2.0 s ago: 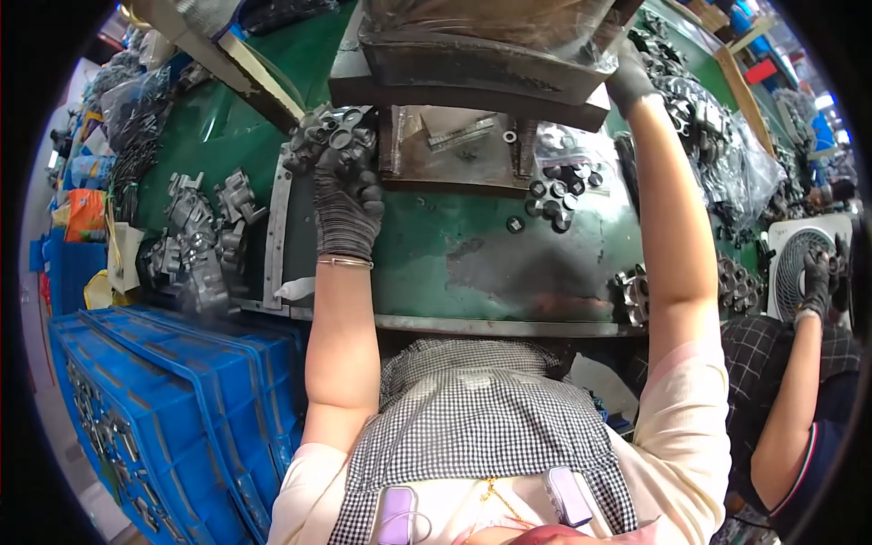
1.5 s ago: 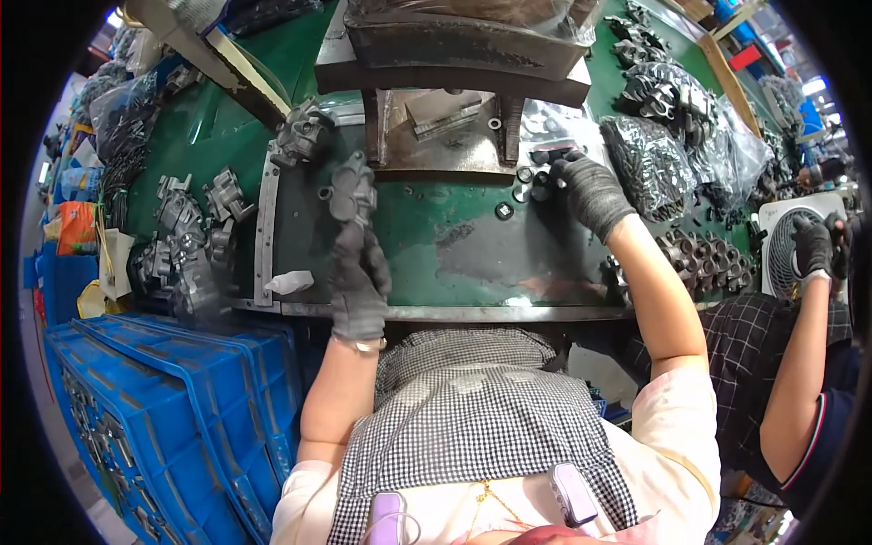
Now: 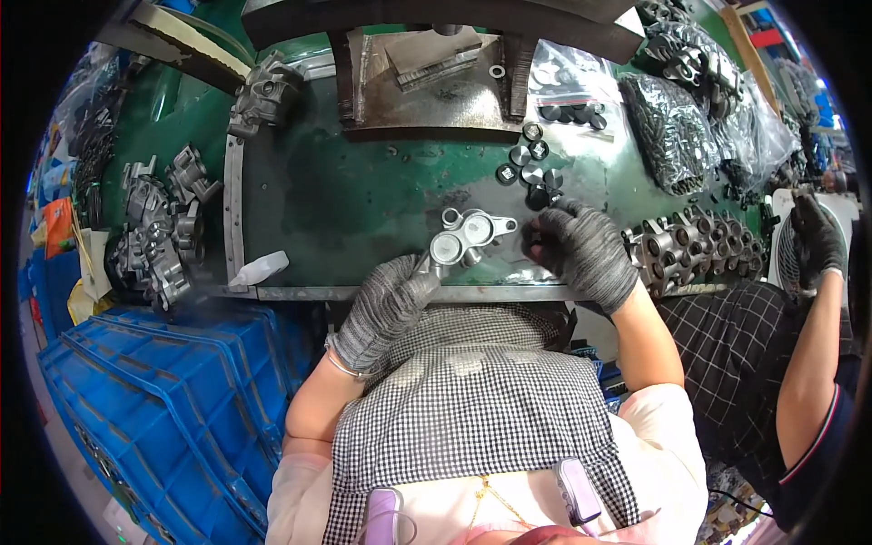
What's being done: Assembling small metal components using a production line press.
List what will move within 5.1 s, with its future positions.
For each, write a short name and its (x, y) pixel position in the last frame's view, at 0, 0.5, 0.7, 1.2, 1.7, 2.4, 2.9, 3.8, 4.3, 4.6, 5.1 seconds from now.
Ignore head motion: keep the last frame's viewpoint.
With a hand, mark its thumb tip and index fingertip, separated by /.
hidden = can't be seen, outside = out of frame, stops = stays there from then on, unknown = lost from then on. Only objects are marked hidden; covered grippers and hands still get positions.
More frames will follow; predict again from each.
twin-bore metal casting: (465, 238) (452, 256) (449, 256) (449, 253) (470, 237) (473, 239) (472, 246) (471, 249) (458, 205) (427, 73) (433, 68)
round black piston cap: (534, 237) (456, 253) (453, 252) (452, 249) (453, 247) (456, 250) (457, 255) (460, 255) (439, 212) (408, 76) (414, 53)
round black piston cap: hidden hidden hidden hidden (560, 198) (561, 209) (555, 209) (489, 240) (475, 193) (439, 54) hidden
left hand: (442, 267)/(451, 281) (451, 282)/(452, 286) (451, 283)/(453, 282) (451, 279)/(458, 278) (449, 269)/(444, 288) (446, 275)/(448, 291) (453, 277)/(446, 291) (450, 283)/(451, 295) (426, 229)/(446, 239) (401, 89)/(407, 131) (391, 61)/(399, 100)
right hand: (542, 248)/(543, 220) (473, 265)/(458, 233) (470, 261)/(454, 230) (474, 259)/(455, 233) (574, 202)/(575, 178) (565, 219)/(572, 197) (555, 221)/(562, 196) (509, 252)/(488, 217) (518, 250)/(528, 210) (500, 275)/(498, 257) (499, 274)/(498, 256)

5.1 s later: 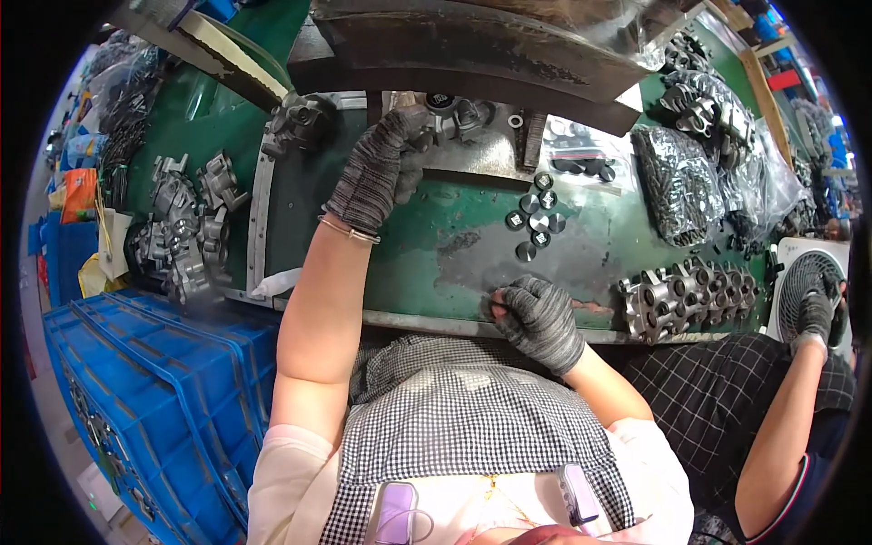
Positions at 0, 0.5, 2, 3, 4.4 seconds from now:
twin-bore metal casting: (455, 116) (458, 115) (545, 202) hidden hidden
twin-bore metal casting: (300, 125) (300, 125) (300, 125) (300, 121) (467, 286)
round black piston cap: (439, 99) (443, 100) (530, 202) hidden hidden
left hand: (417, 106)/(422, 142) (420, 108)/(431, 141) (514, 242)/(521, 252) (261, 136)/(293, 133) (437, 309)/(438, 322)
right hand: (500, 312)/(500, 295) (502, 311)/(501, 294) (512, 252)/(587, 167) (618, 49)/(634, 30) (533, 241)/(533, 225)

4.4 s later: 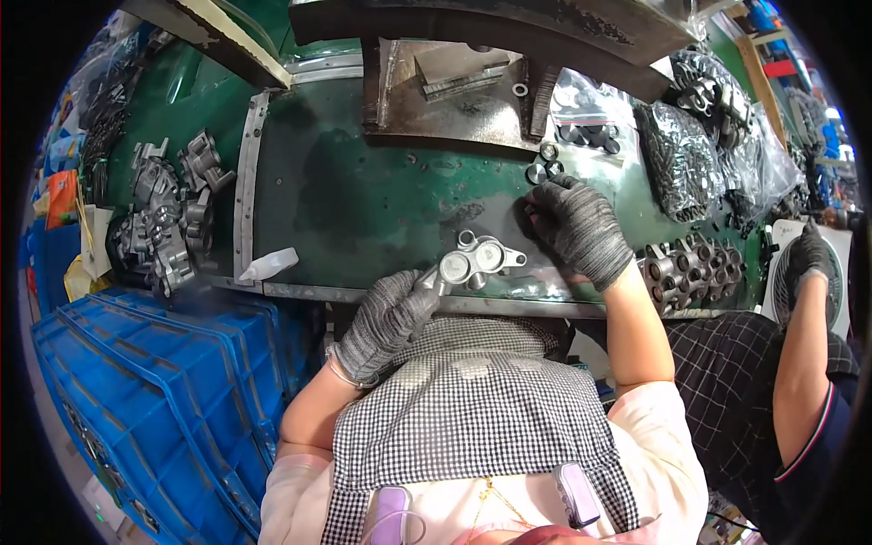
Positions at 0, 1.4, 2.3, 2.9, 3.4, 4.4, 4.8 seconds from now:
twin-bore metal casting: (476, 260) (452, 271) (476, 255) stops
round black piston cap: (537, 199) (458, 266) stops
round black piston cap: hidden hidden (555, 170) (553, 179) (551, 187) (497, 253) (497, 252)
right hand: (538, 213)/(537, 197) (477, 277)/(461, 250) (561, 166)/(573, 140) (553, 195)/(558, 172) (552, 202)/(556, 177) (513, 266)/(504, 237) (512, 264)/(508, 225)

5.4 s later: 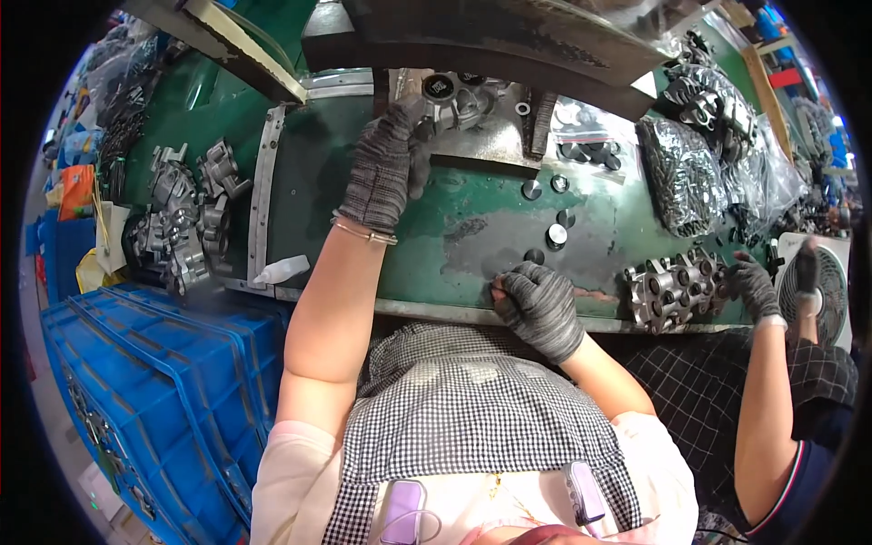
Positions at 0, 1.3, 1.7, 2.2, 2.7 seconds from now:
twin-bore metal casting: (456, 99) (480, 98) (484, 99) (536, 211) (642, 152)
round black piston cap: (437, 87) hidden hidden (521, 206) hidden
round black piston cap: (470, 78) hidden hidden (555, 202) hidden
left hand: (413, 93)/(429, 133) (456, 80)/(462, 107) (455, 79)/(462, 114) (512, 199)/(518, 233) (556, 271)/(542, 291)

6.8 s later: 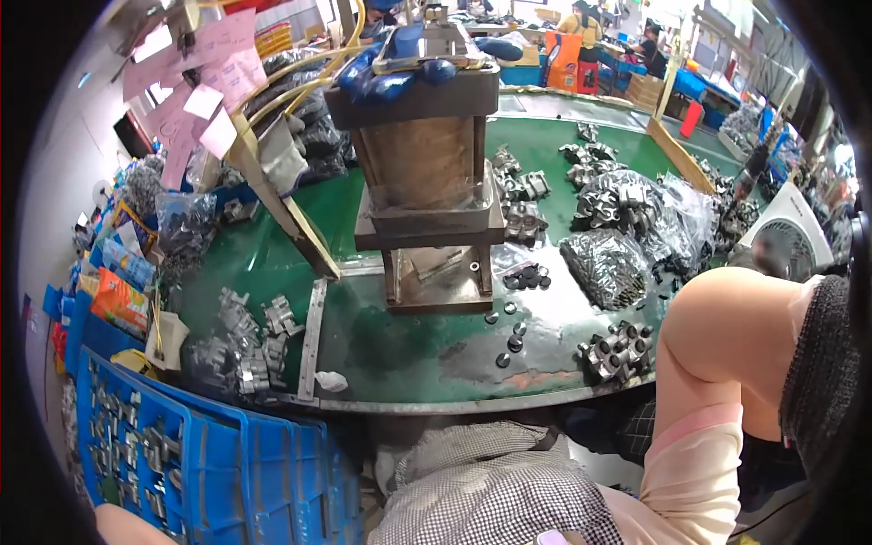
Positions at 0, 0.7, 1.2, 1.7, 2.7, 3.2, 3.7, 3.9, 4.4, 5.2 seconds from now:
small white squeeze bottle: (331, 381) (331, 381) (331, 381) (331, 381) (331, 381) (331, 381) (351, 353) (445, 316) (449, 318) (465, 347)
twin-bore metal casting: hidden hidden hidden hidden hidden hidden hidden (278, 342) (285, 333) (362, 328)
right hand: (691, 250)/(688, 251) (660, 293)/(653, 295) (651, 346)/(632, 338) (683, 321)/(671, 306) (489, 351)/(479, 325) (350, 354)/(340, 323) (349, 365)/(346, 347) (429, 328)/(427, 312) (445, 322)/(444, 300) (460, 358)/(465, 336)

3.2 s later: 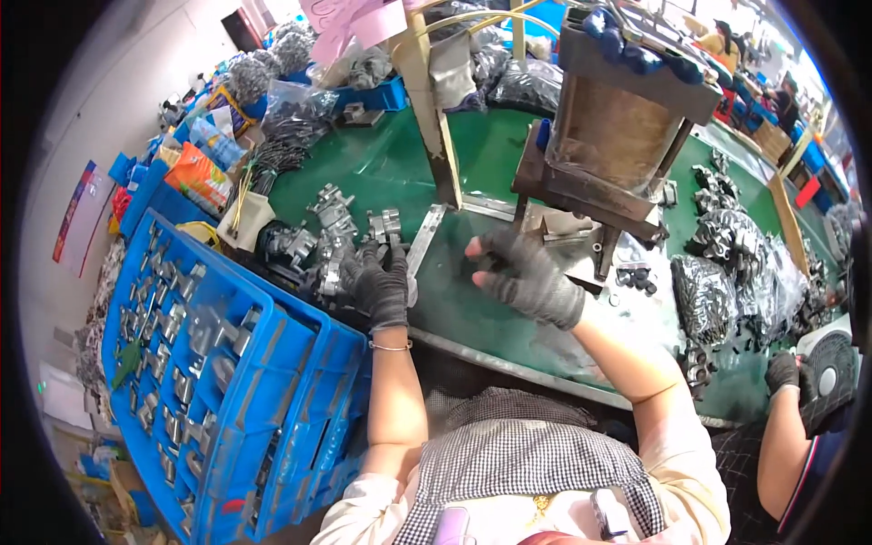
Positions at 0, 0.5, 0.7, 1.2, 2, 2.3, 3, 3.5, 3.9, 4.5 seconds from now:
small white squeeze bottle: (411, 290) (455, 285) (563, 283) (560, 286) (566, 321) (571, 335) (558, 334) (582, 326) (605, 336) (602, 343)
twin-bore metal casting: hidden hidden (383, 249) (389, 241) (477, 264) (504, 278) (527, 311) (541, 317) (557, 322) (560, 326)
twin-bore metal casting: hidden hidden hidden hidden (440, 255) (469, 256) stops
left hand: (401, 251)/(372, 240) (391, 242)/(365, 233) (379, 246)/(357, 243) (405, 248)/(386, 248) (480, 289)/(471, 260) (505, 295)/(504, 271) (510, 315)/(514, 315) (531, 336)/(536, 341) (549, 339)/(552, 337) (552, 347)/(555, 329)
right hand: (470, 288)/(468, 253) (450, 295)/(452, 277) (544, 290)/(549, 273) (557, 289)/(562, 267) (559, 329)/(571, 310) (555, 347)/(563, 326) (556, 344)/(562, 325) (571, 337)/(578, 319) (605, 345)/(612, 326) (600, 350)/(613, 333)

